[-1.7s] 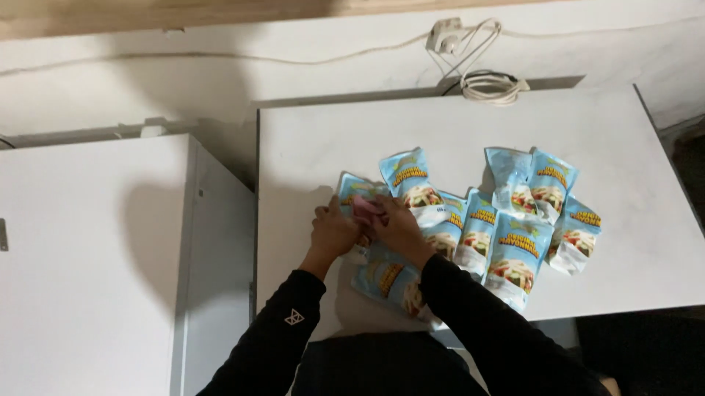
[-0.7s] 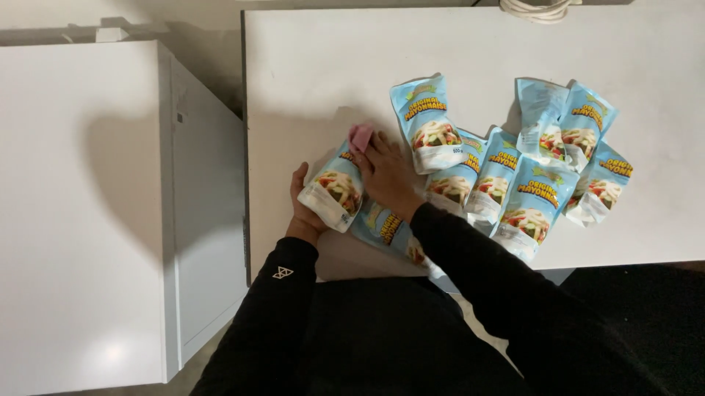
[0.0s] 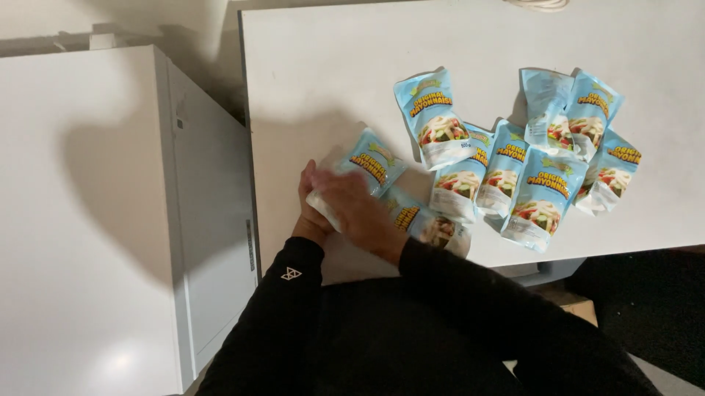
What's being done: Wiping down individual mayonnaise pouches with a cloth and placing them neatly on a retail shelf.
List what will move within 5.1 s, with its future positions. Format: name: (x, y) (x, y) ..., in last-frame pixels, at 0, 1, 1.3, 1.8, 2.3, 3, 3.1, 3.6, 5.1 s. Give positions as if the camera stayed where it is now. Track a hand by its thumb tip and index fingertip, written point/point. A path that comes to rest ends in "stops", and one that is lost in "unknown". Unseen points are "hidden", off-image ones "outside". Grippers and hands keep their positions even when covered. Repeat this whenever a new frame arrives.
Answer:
pink cloth: (334, 183) (390, 121) (351, 163) (316, 200) (324, 181) (372, 153) (406, 130) (421, 95) (385, 163)
light blue mayonnaise pouch: (358, 176) (359, 181) (364, 178) (361, 175) (364, 162) (354, 129) (369, 130) (352, 130) (357, 166)
left hand: (306, 165)/(341, 159) (319, 155)/(365, 162) (313, 154)/(359, 158) (313, 155)/(359, 176) (330, 171)/(335, 158) (295, 128)/(348, 114) (301, 127)/(341, 124) (332, 158)/(350, 150) (339, 153)/(361, 159)
right hand: (331, 198)/(316, 178) (383, 142)/(379, 121) (347, 184)/(335, 171) (334, 208)/(311, 198) (339, 195)/(322, 174) (362, 160)/(362, 126) (381, 139)/(381, 123) (415, 112)/(416, 79) (381, 162)/(375, 133)

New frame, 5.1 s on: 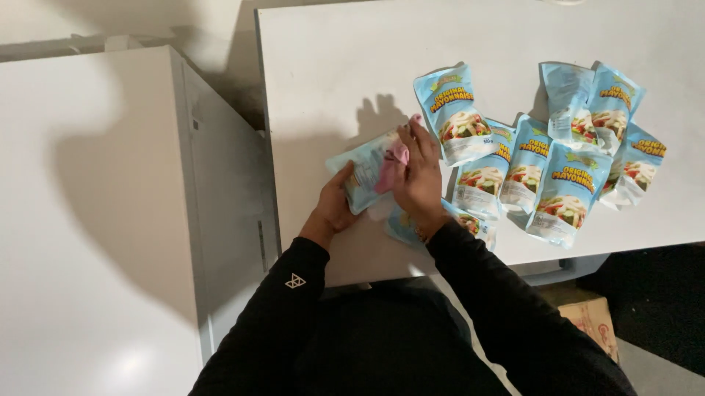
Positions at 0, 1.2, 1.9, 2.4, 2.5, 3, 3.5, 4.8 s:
pink cloth: (394, 165) (413, 159) (442, 122) outside hidden hidden outside outside
light blue mayonnaise pouch: (366, 169) (376, 171) (383, 135) (320, 67) (306, 39) hidden hidden hidden
left hand: (346, 158)/(369, 163) (373, 160)/(379, 149) (354, 112)/(358, 97) (395, 132)/(273, 101) (395, 106)/(270, 53) unknown
right hand: (391, 164)/(383, 135) (410, 170)/(407, 160) (430, 117)/(420, 117) outside unknown

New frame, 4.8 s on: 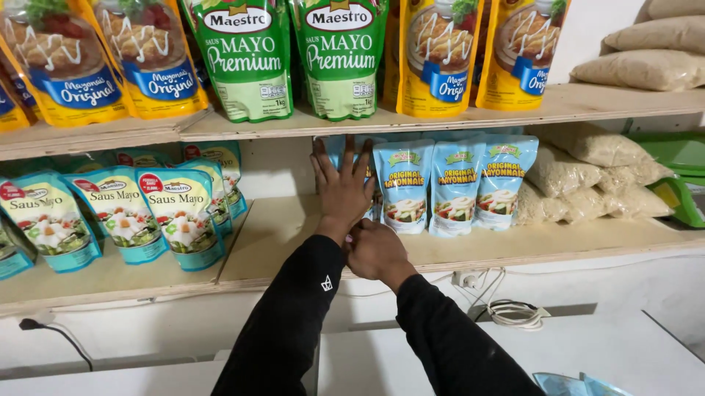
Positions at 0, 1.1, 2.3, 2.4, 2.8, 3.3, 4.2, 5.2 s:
pink cloth: (349, 239) (355, 243) outside outside outside outside (438, 367) (424, 369)
light blue mayonnaise pouch: (346, 171) (344, 167) (346, 209) (346, 209) hidden hidden hidden hidden
light blue mayonnaise pouch: (447, 386) (447, 386) (447, 386) (447, 386) (447, 386) (450, 393) outside (442, 369)
left hand: (373, 175)/(369, 149) (369, 176)/(364, 145) (435, 391)/(435, 394) outside outside outside outside outside/(431, 380)
right hand: (342, 242)/(353, 241) (349, 243)/(357, 239) outside outside outside outside (450, 394)/(442, 390) outside/(419, 393)

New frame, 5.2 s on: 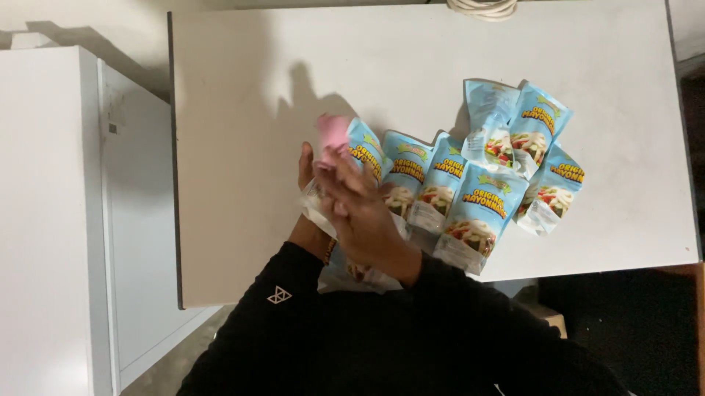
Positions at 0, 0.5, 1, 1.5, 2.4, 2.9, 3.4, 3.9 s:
pink cloth: (334, 140) (382, 133) (345, 156) (363, 151) (370, 182) (405, 160) (390, 190) (395, 205)
light blue mayonnaise pouch: (346, 174) (333, 172) (341, 188) (342, 182) (357, 185) (347, 168) (354, 158) (392, 166)
left hand: (359, 159)/(347, 146) (293, 179)/(339, 176) (302, 149)/(334, 151) (316, 153)/(356, 135) (312, 141)/(359, 145) (302, 142)/(356, 120) (295, 141)/(290, 145) (321, 159)/(370, 158)
right hand: (327, 204)/(319, 173) (379, 153)/(384, 118) (327, 211)/(315, 187) (356, 182)/(344, 161) (364, 189)/(343, 171) (392, 164)/(377, 137) (361, 177)/(367, 163) (401, 176)/(404, 175)

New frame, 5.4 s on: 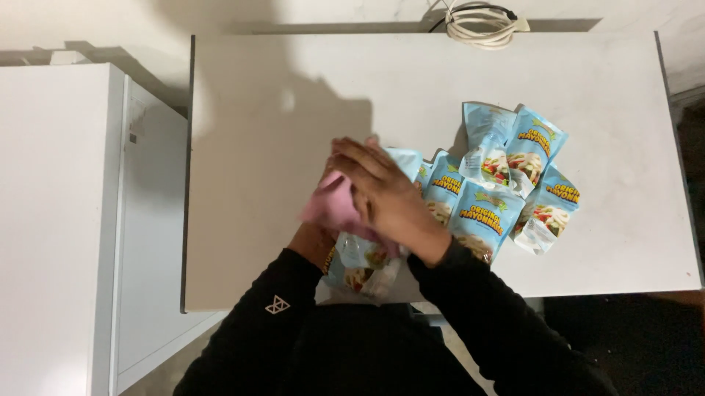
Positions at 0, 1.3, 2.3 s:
pink cloth: (339, 204) (381, 189) (364, 213)
light blue mayonnaise pouch: (380, 176) (353, 145) (284, 186)
left hand: (382, 179)/(380, 158) (380, 160)/(324, 114) (267, 146)/(257, 128)
right hand: (355, 184)/(330, 165) (363, 197)/(369, 169) (319, 167)/(306, 157)

